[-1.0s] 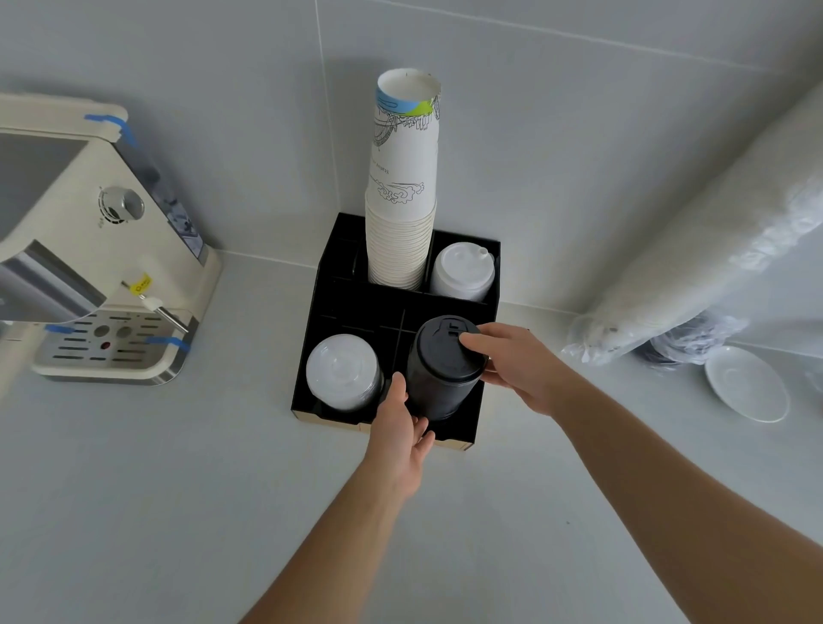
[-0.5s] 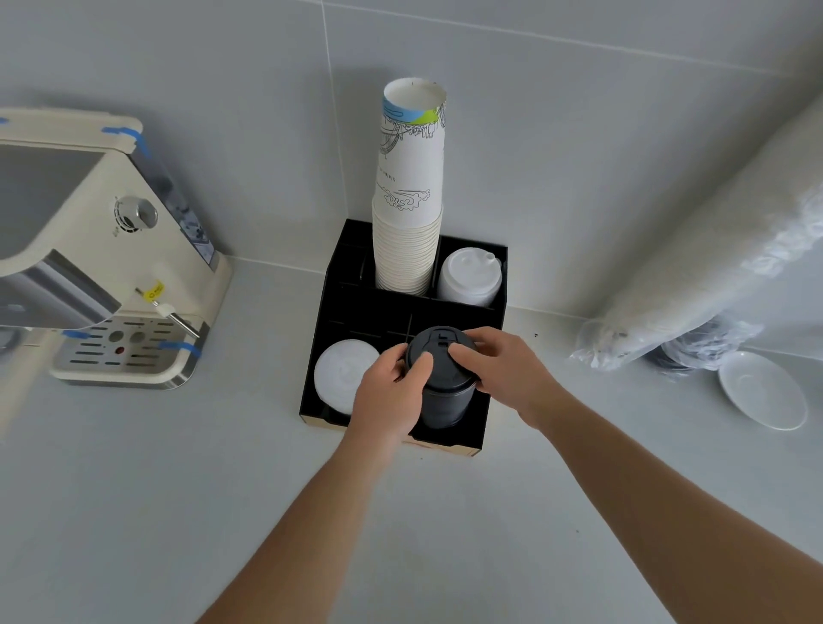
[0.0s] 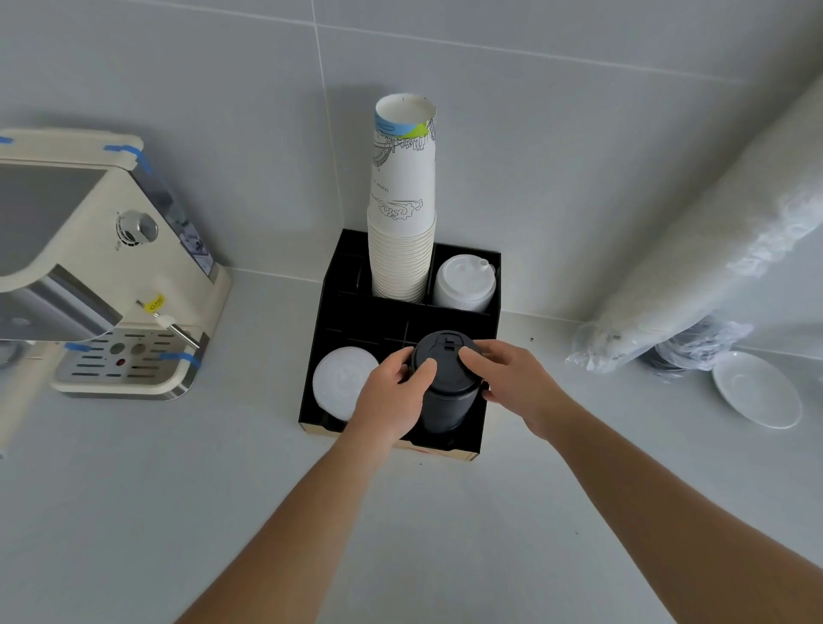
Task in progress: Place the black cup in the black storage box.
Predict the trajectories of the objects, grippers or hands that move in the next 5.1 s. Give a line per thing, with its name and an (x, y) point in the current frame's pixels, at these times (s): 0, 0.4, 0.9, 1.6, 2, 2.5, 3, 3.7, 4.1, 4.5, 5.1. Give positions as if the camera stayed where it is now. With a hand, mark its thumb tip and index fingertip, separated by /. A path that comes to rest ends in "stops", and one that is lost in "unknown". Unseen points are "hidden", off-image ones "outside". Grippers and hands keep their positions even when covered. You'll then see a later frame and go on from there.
stack of translucent lids: (343, 382) (343, 382) (343, 382) (343, 382) (343, 382) (344, 378) (354, 372) stops
left hand: (434, 358)/(423, 347) (431, 364)/(422, 349) (439, 357)/(428, 343) (354, 420)/(353, 407) (315, 416)/(314, 422) (329, 381)/(339, 396) (339, 374)/(348, 380) (334, 334)/(358, 357) (339, 356)/(352, 366) (336, 381)/(346, 383) (334, 378)/(332, 389)
right hand: (460, 348)/(455, 347) (470, 363)/(462, 351) (482, 365)/(475, 350) (486, 395)/(477, 385) (381, 428)/(389, 406) (351, 398)/(357, 367) (361, 400)/(362, 390) (377, 400)/(380, 399) (371, 399)/(370, 396) (366, 408)/(372, 403) (361, 409)/(368, 393)

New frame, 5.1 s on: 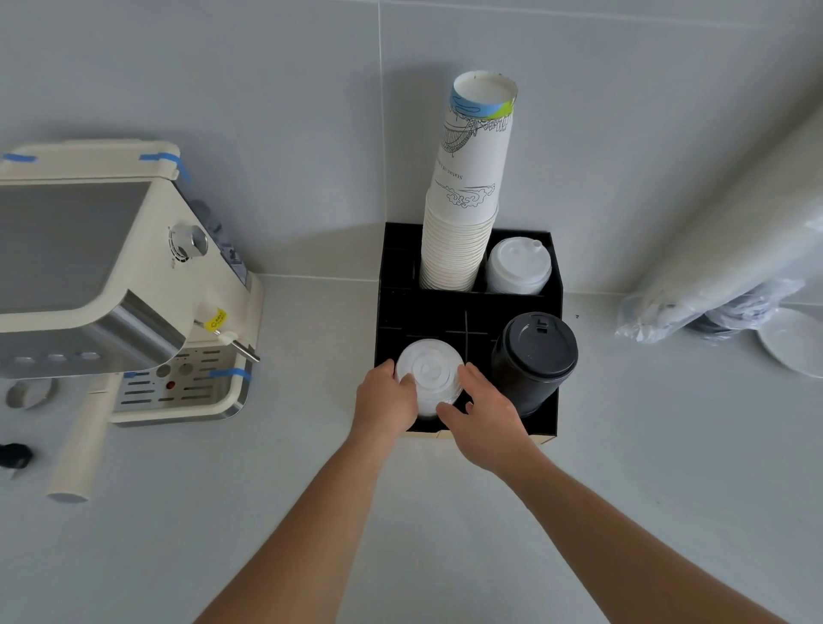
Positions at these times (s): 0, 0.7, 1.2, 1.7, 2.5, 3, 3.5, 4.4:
stack of translucent lids: (430, 374) (446, 374) stops
left hand: (405, 378)/(406, 389) (486, 368)/(467, 346) (538, 350)/(526, 344) (542, 351)/(527, 340) (512, 293)/(509, 289) (513, 279)/(509, 262) (516, 271)/(514, 265) (516, 274)/(517, 259)
right hand: (444, 406)/(445, 389) (597, 347)/(594, 330) (560, 349)/(559, 329) (562, 356)/(561, 336) (572, 278)/(575, 262) (527, 273)/(544, 247) (524, 276)/(542, 255) (547, 276)/(553, 249)

